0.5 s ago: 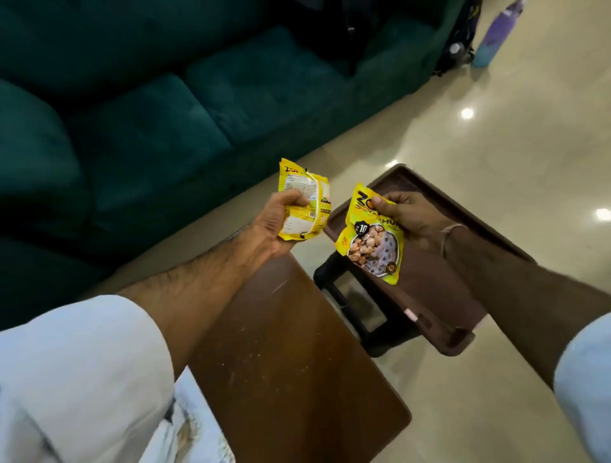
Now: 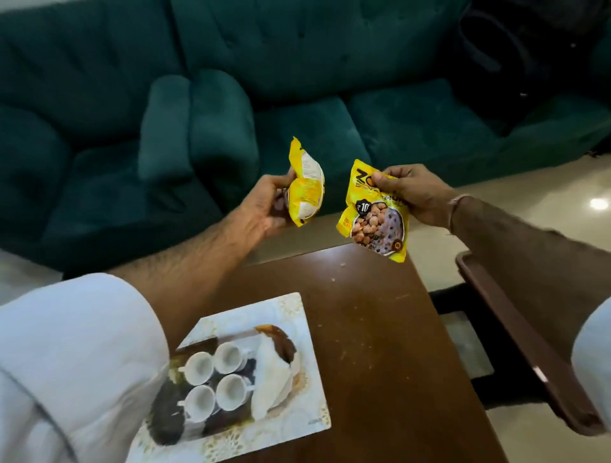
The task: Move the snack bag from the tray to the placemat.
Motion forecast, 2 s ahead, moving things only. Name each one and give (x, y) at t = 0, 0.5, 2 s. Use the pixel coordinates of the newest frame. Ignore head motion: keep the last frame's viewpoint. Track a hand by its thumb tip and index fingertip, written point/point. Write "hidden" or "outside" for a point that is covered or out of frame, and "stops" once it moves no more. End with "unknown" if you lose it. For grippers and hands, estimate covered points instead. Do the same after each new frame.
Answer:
yellow snack bag: (305, 184) (130, 259) (163, 396)
yellow snack bag: (375, 214) (217, 244) (280, 371)
left hand: (295, 181)/(307, 179) (118, 236)/(121, 243) (163, 390)/(140, 379)
right hand: (371, 180)/(372, 190) (196, 213)/(207, 221) (261, 346)/(277, 336)

